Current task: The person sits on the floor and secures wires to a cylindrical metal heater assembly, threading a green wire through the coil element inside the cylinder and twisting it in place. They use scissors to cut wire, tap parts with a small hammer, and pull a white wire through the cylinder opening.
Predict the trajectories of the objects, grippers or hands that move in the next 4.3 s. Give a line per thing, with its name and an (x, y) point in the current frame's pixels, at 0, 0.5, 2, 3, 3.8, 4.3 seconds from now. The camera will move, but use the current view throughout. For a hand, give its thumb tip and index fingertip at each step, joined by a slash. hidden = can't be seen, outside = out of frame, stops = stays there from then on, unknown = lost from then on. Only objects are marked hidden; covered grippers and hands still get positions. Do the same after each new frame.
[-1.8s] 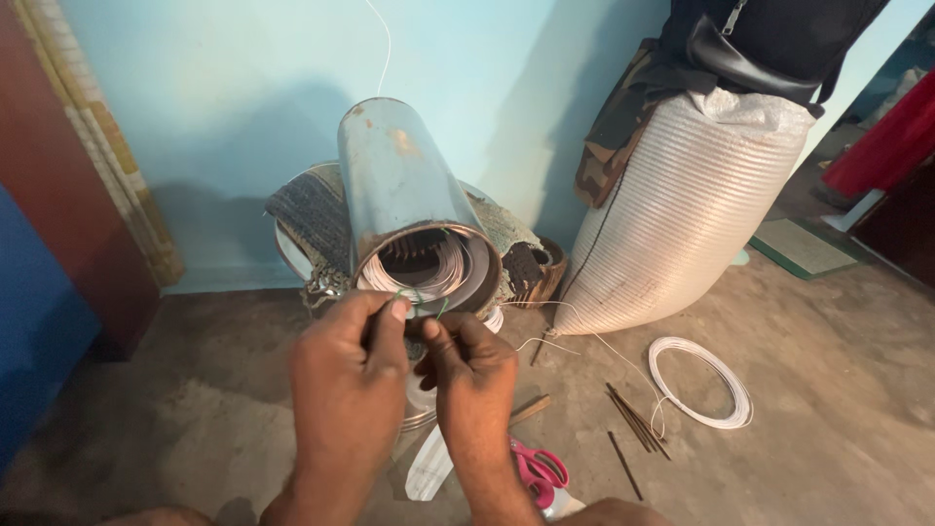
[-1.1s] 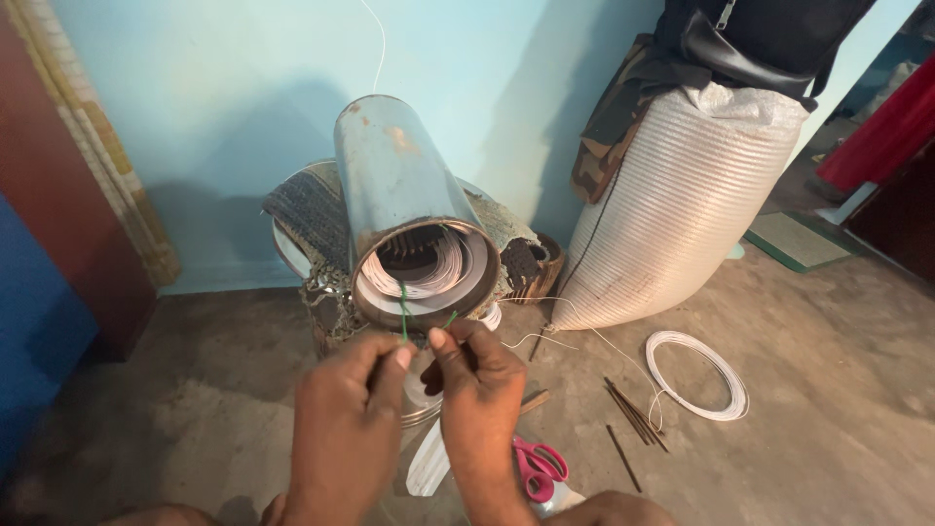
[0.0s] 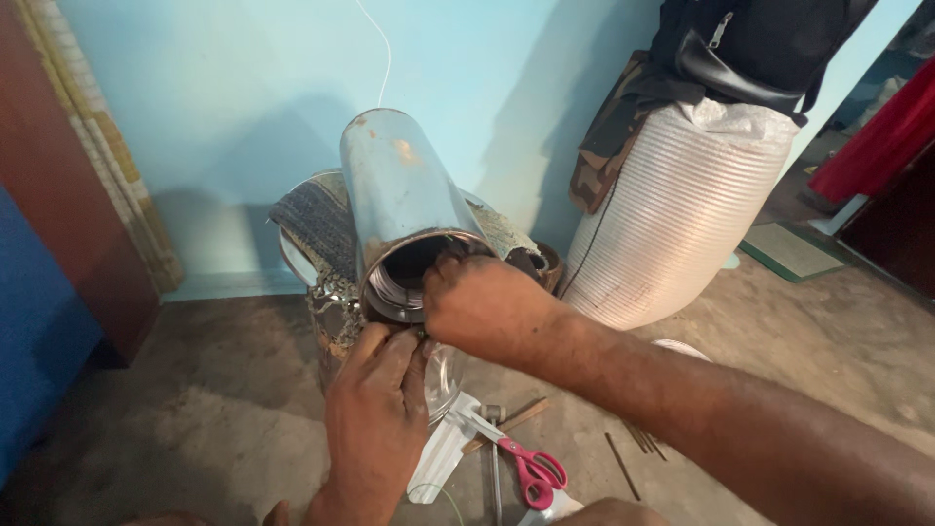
green tying wire: (405, 324) (408, 346) (405, 329) (402, 328) (403, 328) (400, 312)
small metal hammer: (495, 456) (495, 456) (509, 420) (432, 348) (420, 325) (412, 333)
left hand: (423, 354)/(416, 341) (413, 372)/(406, 369) (370, 355)/(393, 357) (359, 324)/(376, 331) (366, 339)/(376, 332) (368, 342)/(392, 334)
right hand: (459, 316)/(456, 298) (426, 325)/(426, 314) (505, 434)/(507, 433) (446, 381)/(433, 397) (406, 359)/(373, 381) (407, 384)/(382, 396)

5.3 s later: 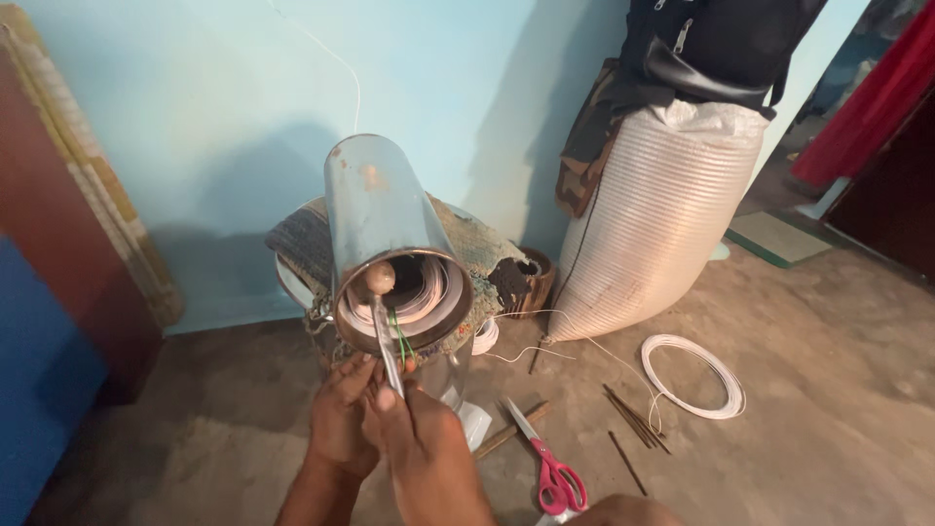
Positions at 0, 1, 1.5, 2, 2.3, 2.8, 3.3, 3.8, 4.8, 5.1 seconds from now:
small metal hammer: (386, 339) (444, 312) (442, 314) (457, 308) (452, 333) (462, 332) (418, 336) (424, 338) (484, 435) (505, 469)
left hand: (364, 358)/(388, 356) (371, 351)/(386, 375) (375, 353)/(389, 377) (374, 353)/(387, 379) (374, 348)/(390, 356) (372, 355)/(386, 376) (373, 362)/(388, 365) (373, 362)/(389, 366) (419, 371)/(437, 368) (424, 367)/(439, 366)
right hand: (389, 403)/(388, 418) (487, 365)/(514, 361) (477, 364)/(507, 357) (500, 364)/(525, 360) (480, 387)/(505, 392) (470, 387)/(485, 401) (435, 381)/(433, 402) (441, 392)/(461, 410) (540, 453)/(549, 460) (504, 388)/(507, 386)

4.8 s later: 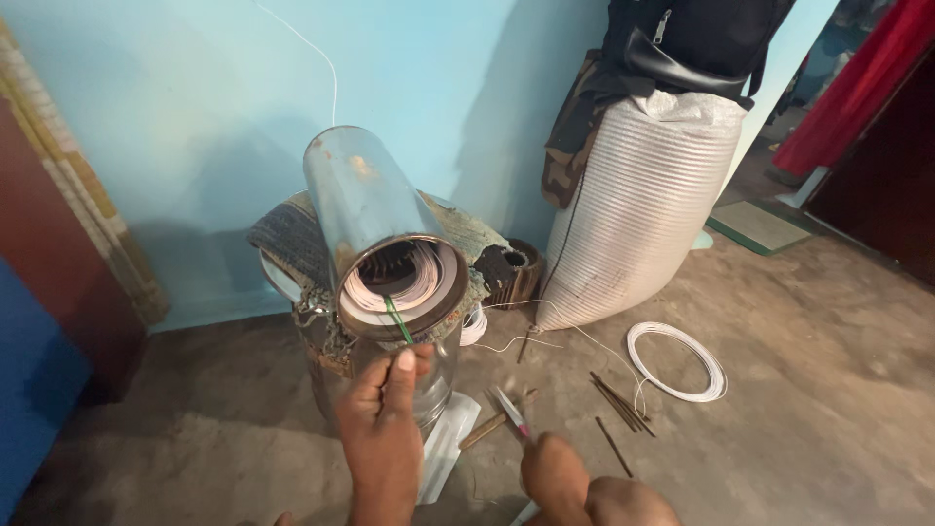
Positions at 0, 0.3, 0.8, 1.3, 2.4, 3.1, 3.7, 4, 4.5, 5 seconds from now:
green tying wire: (400, 324) (402, 321) (404, 317) (406, 312) (407, 338) (402, 310) (395, 318) (399, 320) (409, 329) (398, 355)
small metal hammer: (470, 418) (491, 449) stops
left hand: (405, 359)/(423, 356) (410, 355)/(425, 354) (411, 360)/(415, 354) (403, 339)/(422, 343) (409, 312)/(390, 317) (413, 337)/(425, 338) (394, 335)/(395, 337) (407, 339)/(397, 345) (405, 351)/(400, 342) (402, 379)/(396, 384)
right hand: (528, 439)/(537, 445) (490, 375)/(493, 373) (404, 313)/(405, 307) (423, 356)/(412, 335) (429, 335)/(425, 352) (402, 328)/(408, 323) (413, 339)/(394, 322) (433, 342)/(416, 325) (434, 357)/(429, 363) (399, 272)/(389, 278)

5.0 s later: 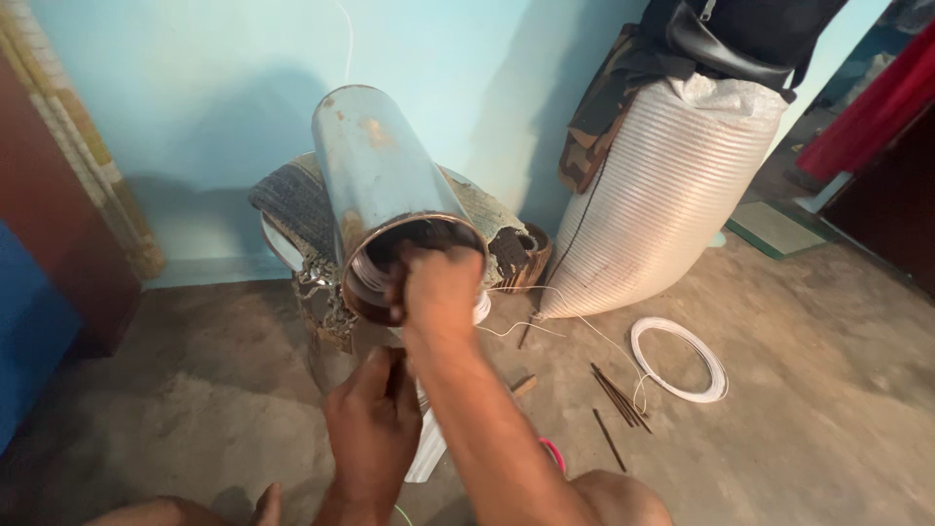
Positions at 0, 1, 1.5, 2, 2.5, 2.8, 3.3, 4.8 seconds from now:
green tying wire: (403, 336) (394, 493) (401, 329) (415, 297) (462, 315) (429, 341) (442, 344) (376, 355)
left hand: (405, 362)/(400, 367) (395, 340)/(393, 341) (396, 356)/(394, 365) (397, 311)/(410, 285) (411, 318)/(414, 285) (421, 304)/(419, 302) (417, 295)/(421, 293) (398, 316)/(402, 325)
right hand: (410, 248)/(399, 253) (393, 324)/(394, 320) (411, 333)/(411, 311) (429, 335)/(410, 320) (423, 308)/(420, 300) (430, 301)/(421, 291) (442, 306)/(433, 294) (439, 317)/(446, 314)

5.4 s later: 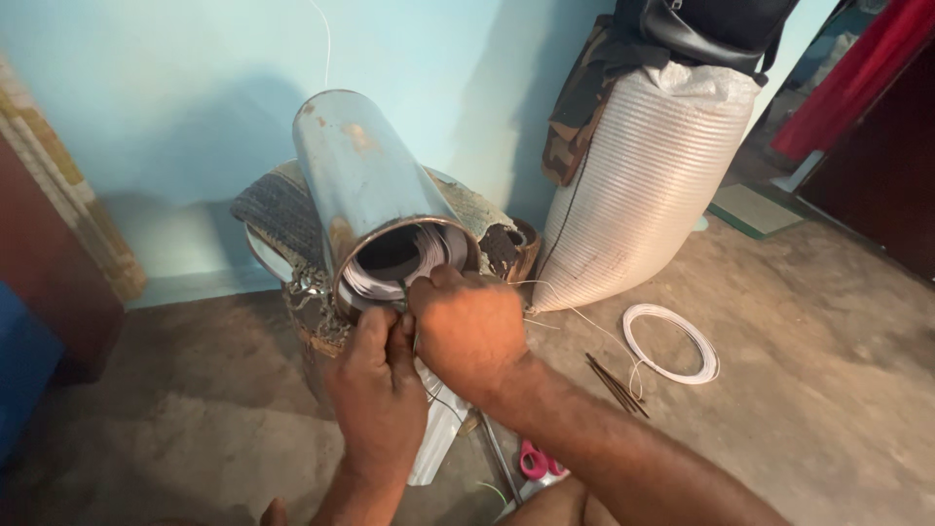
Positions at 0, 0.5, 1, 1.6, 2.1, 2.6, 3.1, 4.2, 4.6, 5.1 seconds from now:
green tying wire: (405, 307) (417, 407) (405, 315) (395, 309) (402, 292) (400, 301) (397, 306) (419, 447) (389, 446) (481, 250)
pink-handled scissors: (536, 459) (529, 435) (526, 424) (521, 380) (445, 440) (448, 374) (441, 365) (540, 390) (562, 374) (562, 374)
left hand: (404, 318)/(402, 323) (400, 332)/(402, 342) (417, 334)/(426, 343) (387, 342)/(383, 314) (376, 320)/(370, 312) (383, 334)/(382, 307) (386, 332)/(389, 299) (390, 428)/(391, 433) (362, 409)/(354, 409) (389, 146)/(347, 156)
right hand: (422, 319)/(430, 310) (431, 365)/(433, 355) (537, 455)/(544, 445) (521, 423)/(504, 416) (484, 484)/(437, 476) (479, 400)/(414, 434) (461, 401)/(415, 436) (493, 412)/(498, 409) (461, 442)/(452, 449) (441, 263)/(463, 200)

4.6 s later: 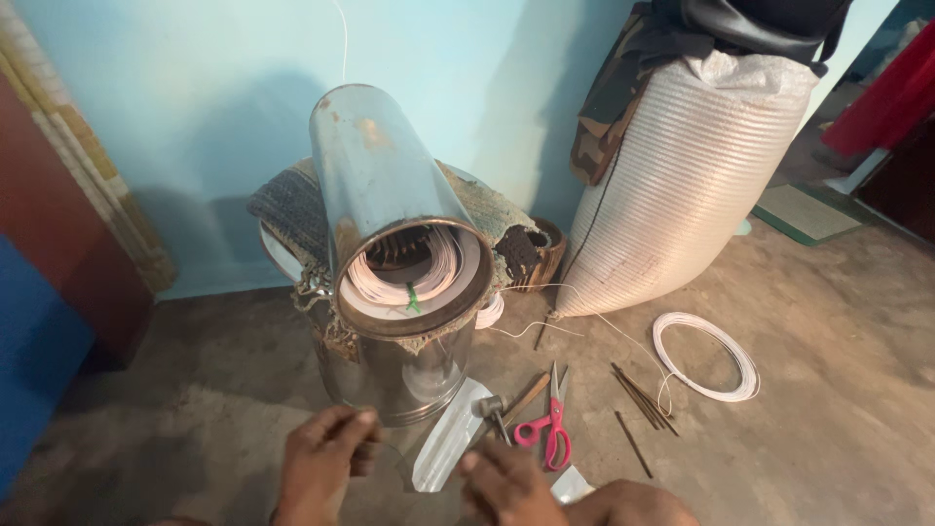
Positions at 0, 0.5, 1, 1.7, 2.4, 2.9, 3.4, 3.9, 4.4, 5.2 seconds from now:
metal cylinder with white wire coils: (389, 202) (392, 202) (406, 194) (353, 175) (412, 191) (418, 210) (420, 215) (427, 212) stops
green tying wire: (397, 453) (495, 254) (477, 235) (455, 212) (307, 328) (494, 296) (485, 311) (546, 413) (476, 353) (520, 458)
left hand: (371, 414)/(364, 412) (399, 142)/(360, 153) (442, 213)/(441, 130) (398, 191)/(399, 122) (370, 83)/(373, 84) (349, 97)/(375, 140) (343, 116)/(354, 110) (395, 298)/(385, 275) (404, 345)/(422, 286) (429, 401)/(411, 379)
right hand: (471, 454)/(462, 460) (451, 268)/(476, 201) (445, 253)/(442, 240) (512, 213)/(509, 215) (376, 339)/(379, 307) (463, 288)/(501, 260) (480, 257)/(489, 183) (516, 364)/(520, 333) (461, 331)/(463, 291) (502, 486)/(495, 444)

